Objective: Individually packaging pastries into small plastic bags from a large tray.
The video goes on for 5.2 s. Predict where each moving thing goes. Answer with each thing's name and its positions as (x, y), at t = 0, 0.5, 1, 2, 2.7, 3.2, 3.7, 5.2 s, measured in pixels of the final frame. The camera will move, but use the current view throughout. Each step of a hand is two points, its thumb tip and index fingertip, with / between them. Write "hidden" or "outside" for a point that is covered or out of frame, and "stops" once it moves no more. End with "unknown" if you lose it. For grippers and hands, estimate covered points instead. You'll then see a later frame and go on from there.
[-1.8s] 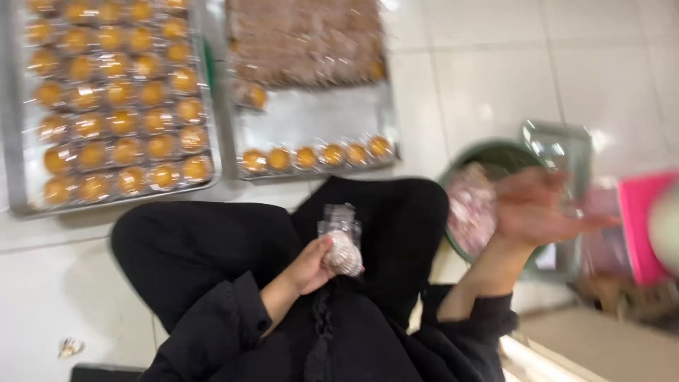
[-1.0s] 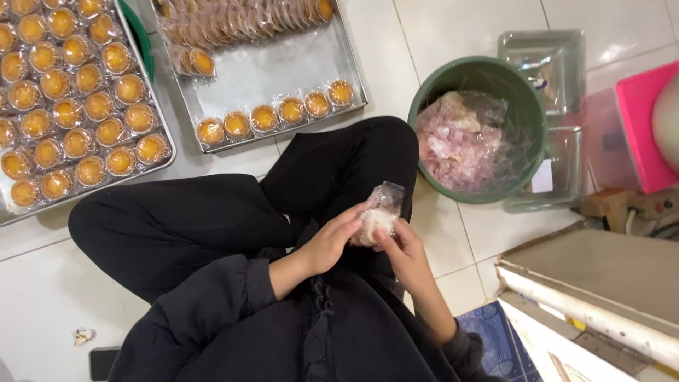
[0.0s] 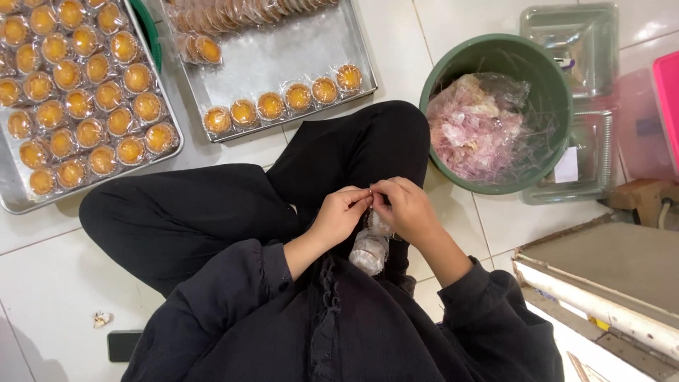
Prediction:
pastry in clear plastic bag: (379, 218) (381, 212) (377, 212) (392, 156) stops
pastry in clear plastic bag: (369, 251) (369, 251) (369, 251) (371, 241) (374, 223) (370, 210) (358, 214) (378, 212)
left hand: (370, 200)/(376, 192) (363, 202)/(364, 190) (356, 199)/(366, 204) (357, 241)/(364, 238) (357, 204)/(359, 184) (358, 192)/(360, 183) (351, 212)/(350, 197) (371, 216)/(365, 182)
right hand: (377, 191)/(375, 186) (419, 212)/(433, 198) (405, 205)/(397, 209) (364, 240)/(367, 238) (455, 206)/(473, 205) (411, 205)/(429, 198) (392, 210)/(402, 203) (396, 212)/(396, 210)

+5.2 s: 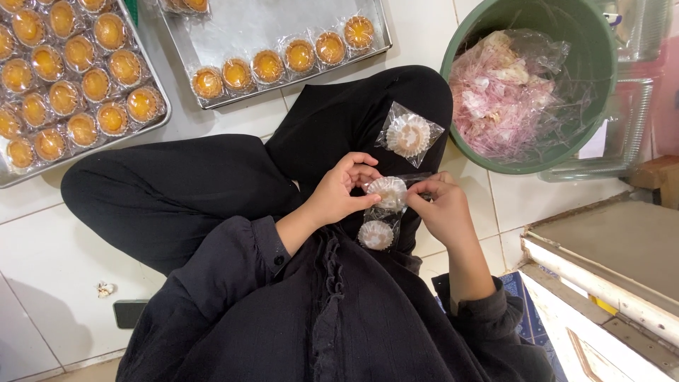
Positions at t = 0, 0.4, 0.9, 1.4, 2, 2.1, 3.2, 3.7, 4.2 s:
left hand: (381, 200)/(375, 161) (376, 211)/(362, 174) (375, 187)/(379, 175) (369, 186)/(372, 171) (369, 179)/(372, 168) (369, 180)/(372, 168) (376, 179)/(381, 174) (365, 181)/(379, 189) (361, 190)/(370, 184)
right hand: (408, 195)/(409, 193) (427, 190)/(430, 175) (410, 196)/(434, 186) (400, 197)/(426, 187) (414, 190)/(433, 174) (415, 193)/(434, 176) (417, 188)/(418, 185) (427, 191)/(409, 198) (377, 220)/(373, 214)

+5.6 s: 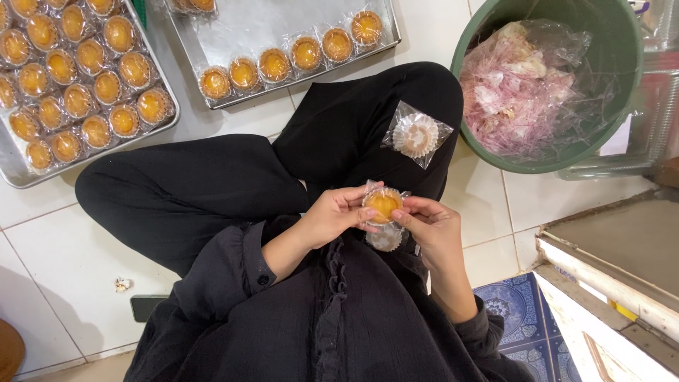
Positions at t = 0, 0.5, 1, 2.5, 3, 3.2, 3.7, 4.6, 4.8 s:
pastry in clear plastic bag: (383, 205) (379, 209) (384, 199) (426, 123) (421, 130) stops
left hand: (376, 212)/(383, 185) (370, 199)/(378, 184) (374, 201)/(375, 177) (425, 126)/(402, 100) (377, 210)/(382, 202) (376, 211)/(382, 203) (368, 210)/(374, 191) (362, 207)/(371, 214) (365, 213)/(372, 213)
right hand: (388, 210)/(401, 199) (394, 202)/(401, 199) (395, 201)/(400, 192) (444, 136)/(460, 125) (390, 212)/(395, 204) (386, 206)/(393, 202) (469, 216)/(497, 212) (412, 224)/(403, 232) (426, 230)/(418, 224)

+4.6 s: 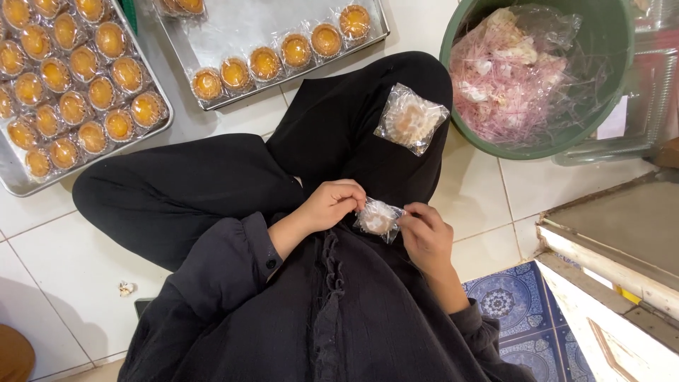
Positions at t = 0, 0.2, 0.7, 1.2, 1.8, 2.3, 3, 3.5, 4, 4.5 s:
pastry in clear plastic bag: hidden hidden hidden (333, 130) (229, 90) (194, 44) (188, 48) stops
pastry in clear plastic bag: (378, 219) (380, 219) (413, 116) hidden hidden hidden hidden hidden hidden hidden
pastry in clear plastic bag: hidden hidden hidden hidden hidden hidden (131, 24) (317, 187) (349, 176) (381, 184)
left hand: (357, 199)/(366, 206) (360, 205)/(366, 204) (412, 114)/(394, 89) (319, 119)/(334, 106) (197, 82)/(205, 73) (38, 34)/(73, 22) (107, 54)/(70, 30) (307, 160)/(340, 173) (341, 166)/(351, 151) (391, 201)/(373, 159)
right hand: (408, 214)/(399, 222) (422, 219)/(413, 214) (445, 111)/(446, 104) (338, 160)/(336, 140) (242, 90)/(249, 82) (195, 39)/(202, 34) (170, 20)/(164, 20) outside (537, 83)/(542, 55) (406, 219)/(411, 202)

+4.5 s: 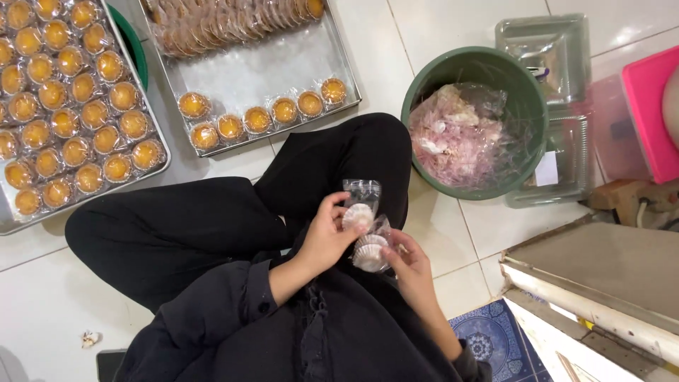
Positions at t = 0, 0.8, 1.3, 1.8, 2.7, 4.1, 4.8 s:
pastry in clear plastic bag: (359, 215) (372, 226) (368, 221) (366, 220) (369, 215) (370, 220) (379, 159)
pastry in clear plastic bag: (371, 251) (357, 262) (357, 262) (357, 262) (357, 262) (357, 262) (353, 256)
left hand: (368, 231)/(351, 196) (365, 203)/(369, 198) (351, 209)/(351, 196) (350, 203)/(351, 193) (364, 191)/(364, 168) (348, 209)/(357, 214) (346, 247)/(349, 239)
right hand: (382, 250)/(386, 235) (374, 193)/(374, 188) (394, 212)/(416, 200) (387, 214)/(404, 189) (399, 218)/(412, 205) (404, 216)/(392, 221) (371, 233)/(383, 242)

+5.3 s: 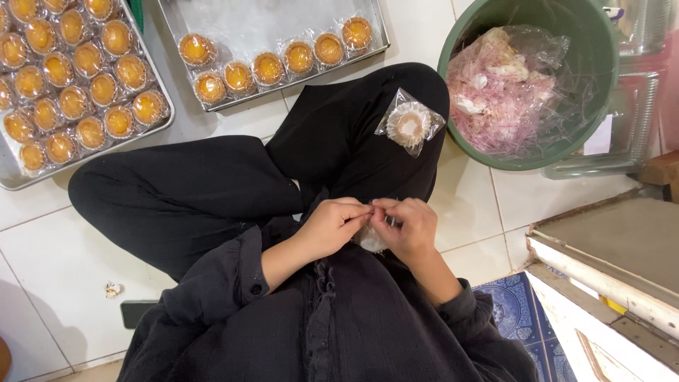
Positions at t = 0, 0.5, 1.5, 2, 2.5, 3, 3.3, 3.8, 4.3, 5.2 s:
pastry in clear plastic bag: (371, 232) (385, 203) (383, 199) (379, 199) (388, 205) (390, 200) (387, 200) (384, 199) (408, 122) (408, 122)
left hand: (367, 213)/(377, 207) (370, 190)/(370, 172) (369, 182)/(372, 174) (375, 184)/(377, 175) (364, 167)/(372, 170) (372, 190)/(375, 178) (370, 184)/(375, 177) (375, 192)/(374, 176) (353, 155)/(353, 150) (361, 209)/(361, 191)
right hand: (380, 205)/(389, 214) (436, 199)/(460, 188) (411, 192)/(431, 180) (401, 198)/(422, 173) (407, 196)/(429, 178) (411, 191)/(430, 175) (412, 193)/(421, 181) (404, 192)/(408, 186) (429, 159)/(434, 150) (446, 203)/(467, 197)

